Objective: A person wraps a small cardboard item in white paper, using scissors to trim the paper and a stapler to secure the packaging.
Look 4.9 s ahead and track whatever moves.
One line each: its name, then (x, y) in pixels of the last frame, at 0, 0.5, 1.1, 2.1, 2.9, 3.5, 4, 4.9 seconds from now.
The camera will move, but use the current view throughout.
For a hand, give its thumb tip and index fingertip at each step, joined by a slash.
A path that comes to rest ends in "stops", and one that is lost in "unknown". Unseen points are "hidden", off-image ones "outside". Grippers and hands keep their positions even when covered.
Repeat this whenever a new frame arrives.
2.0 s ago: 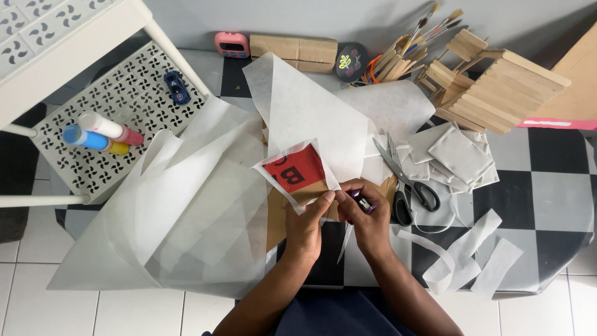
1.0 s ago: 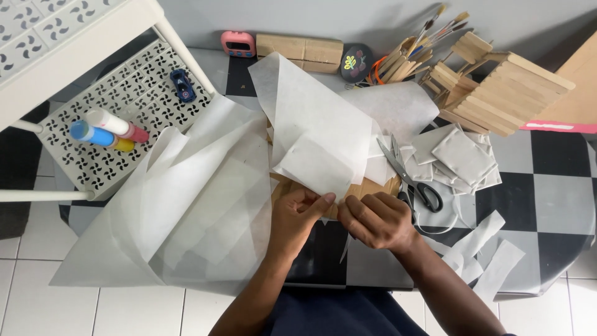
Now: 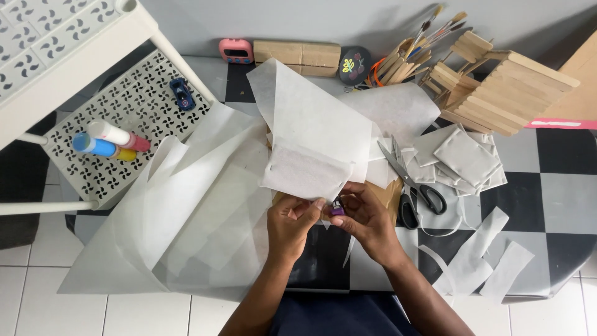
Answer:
small cardboard piece wrapped in white paper: (308, 175) (314, 184) (317, 185) (316, 188) (314, 182) (311, 198) (311, 191) (304, 184)
small purple stapler: (337, 206) (340, 208) (338, 212) (336, 211) (334, 203) (332, 208) (331, 210) (366, 199)
left hand: (327, 199)/(322, 196) (334, 203)/(329, 197) (332, 201)/(326, 189) (332, 202)/(326, 197) (338, 212)/(324, 191) (338, 215)/(332, 204) (326, 206)/(319, 193) (315, 205)/(309, 187)
right hand: (333, 222)/(336, 189) (332, 216)/(344, 199) (330, 221)/(339, 200) (328, 221)/(333, 194) (324, 215)/(331, 197) (324, 216)/(331, 204) (321, 217)/(331, 205) (342, 197)/(341, 192)

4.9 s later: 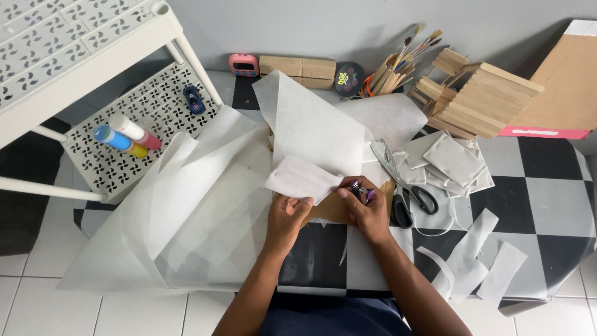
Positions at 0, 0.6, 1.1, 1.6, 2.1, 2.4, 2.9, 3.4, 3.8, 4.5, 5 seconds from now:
small cardboard piece wrapped in white paper: (303, 180) (318, 176) (309, 170) (303, 174) (304, 182) (305, 179) (306, 179) (304, 178) (303, 185) (302, 180) (303, 179)
small purple stapler: (361, 192) (374, 199) (346, 224) (349, 214) (356, 198) (360, 197) (354, 209) (357, 204) (358, 197) (357, 199) (355, 201)
left hand: (313, 199)/(307, 184) (309, 191)/(301, 172) (330, 185)/(324, 171) (331, 187)/(319, 175) (333, 193)/(315, 172) (331, 190)/(314, 169) (330, 202)/(321, 188) (336, 197)/(326, 183) (335, 196)/(327, 190) (339, 186)/(325, 179) (337, 186)/(324, 180)
right hand: (339, 190)/(337, 187) (350, 187)/(353, 182) (332, 207)/(330, 200) (332, 198)/(331, 195) (332, 195)/(338, 190) (335, 195)/(341, 191) (338, 202)/(337, 193) (335, 197)/(335, 189) (338, 189)/(342, 187) (337, 189)/(338, 183) (336, 188)/(336, 183)

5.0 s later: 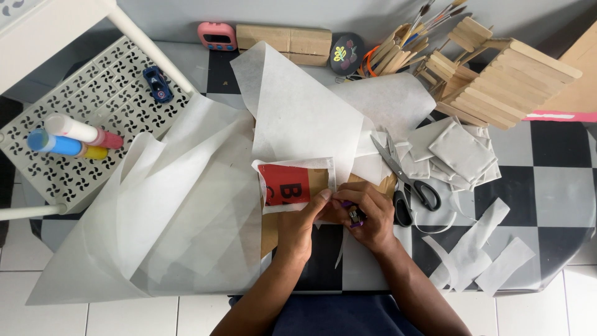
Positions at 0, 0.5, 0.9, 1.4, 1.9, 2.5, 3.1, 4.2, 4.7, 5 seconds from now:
small cardboard piece wrapped in white paper: (295, 184) (293, 189) (297, 191) (295, 186) (323, 163) (302, 177) (280, 174) (281, 182) (283, 181) (290, 180)
small purple stapler: (354, 214) (355, 205) (368, 195) (364, 197) (370, 231) (350, 212) (333, 196) (324, 198) stops
left hand: (333, 190)/(318, 179) (334, 192)/(318, 178) (341, 203)/(322, 177) (333, 193)/(329, 185) (342, 208)/(347, 196) (331, 201)/(322, 193) (321, 190)/(306, 184) (317, 196)/(311, 179) (318, 197)/(308, 173) (321, 204)/(304, 169)
right hand: (333, 197)/(333, 193) (338, 194)/(338, 192) (339, 189)/(348, 184) (337, 192)/(340, 190) (356, 205)/(359, 202) (344, 210)/(343, 212) (332, 204)/(327, 176) (323, 209)/(328, 187) (321, 211)/(325, 189) (327, 201)/(328, 184)

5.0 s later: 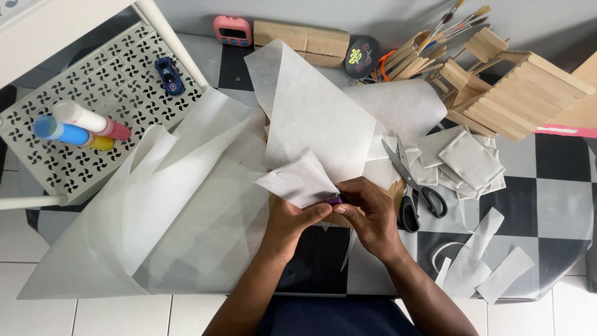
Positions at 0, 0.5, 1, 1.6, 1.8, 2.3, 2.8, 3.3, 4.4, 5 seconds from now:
small cardboard piece wrapped in white paper: (299, 181) (299, 184) (301, 174) (309, 172) (323, 181) (326, 200) (335, 186) (304, 164) (305, 165) (308, 167)
small purple stapler: (335, 199) (334, 197) (345, 192) (376, 200) (386, 196) (391, 195) (380, 181) (367, 188) (371, 195) (371, 193)
left hand: (331, 207)/(313, 171) (343, 203)/(320, 172) (327, 188)/(318, 171) (334, 200)/(326, 196) (341, 205)/(332, 198) (298, 181)/(308, 167) (319, 199)/(319, 172) (333, 185)/(323, 178) (337, 190)/(319, 174) (340, 195)/(324, 182)
right hand: (337, 205)/(338, 187) (337, 201)/(337, 187) (344, 198)/(341, 182) (348, 200)/(359, 196) (354, 192)/(367, 186) (364, 198)/(369, 187) (357, 174)/(359, 177) (344, 187)/(348, 179) (347, 191)/(349, 185) (350, 185)/(350, 186)

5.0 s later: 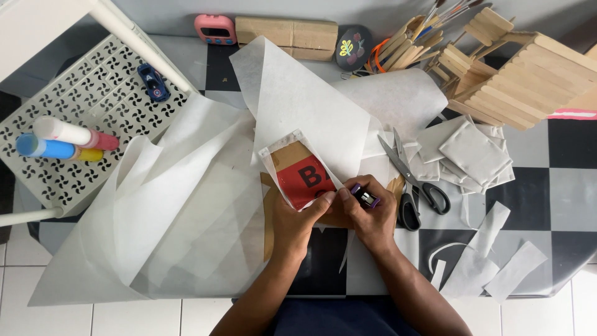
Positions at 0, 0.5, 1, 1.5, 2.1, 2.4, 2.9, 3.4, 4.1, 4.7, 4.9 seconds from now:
small cardboard piece wrapped in white paper: (298, 171) (294, 170) (295, 172) (295, 169) (294, 168) (290, 169) (283, 174) (281, 180) (294, 174) (296, 158) (294, 158)
small purple stapler: (364, 196) (359, 202) (360, 198) (345, 214) (341, 228) (341, 232) (352, 201) (350, 212) (351, 212) (352, 212) (351, 193)
left hand: (333, 199)/(317, 184) (330, 195)/(310, 175) (330, 196)/(312, 178) (328, 189)/(316, 183) (317, 186)/(312, 189) (325, 186)/(313, 183) (320, 191)/(311, 181) (317, 195)/(309, 177) (318, 203)/(313, 201) (316, 185)/(316, 179) (314, 184)/(310, 176)
right hand: (342, 188)/(343, 189) (333, 196)/(337, 191) (336, 190)/(338, 189) (332, 194)/(333, 196) (325, 212)/(328, 198) (326, 209)/(323, 202) (325, 197)/(329, 196) (321, 199)/(324, 194) (326, 221)/(332, 218) (333, 200)/(334, 186) (336, 213)/(333, 185)

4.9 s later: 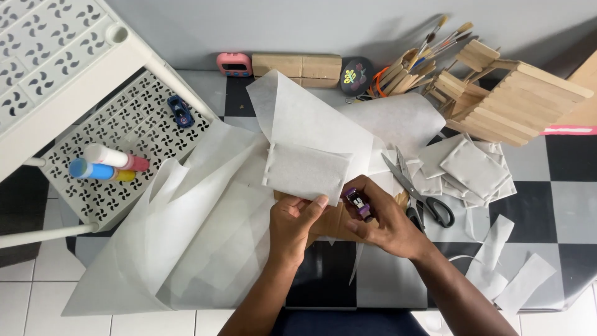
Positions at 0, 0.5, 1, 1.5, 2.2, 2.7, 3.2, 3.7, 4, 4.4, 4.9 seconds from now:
small cardboard piece wrapped in white paper: (306, 174) (312, 183) (315, 188) (319, 194) (320, 196) (314, 195) (305, 184) (330, 190) stops
small purple stapler: (359, 205) (341, 217) (345, 219) (349, 221) (349, 220) (349, 221) (352, 210) (391, 202) (361, 204) (369, 190) (373, 197)
left hand: (325, 197)/(321, 190) (331, 213)/(322, 196) (336, 210)/(332, 208) (341, 214)/(336, 212) (342, 212)/(338, 210) (337, 211)/(332, 214) (326, 206)/(319, 203) (313, 203)/(290, 202) (350, 215)/(332, 186) (319, 194)/(327, 191) (368, 204)/(373, 188)
right hand: (345, 223)/(342, 198) (333, 231)/(339, 205) (336, 235)/(337, 208) (340, 238)/(338, 211) (344, 236)/(348, 218) (342, 235)/(347, 217) (345, 225)/(344, 201) (398, 195)/(387, 180) (368, 207)/(360, 196) (412, 183)/(406, 173) (377, 202)/(378, 184)

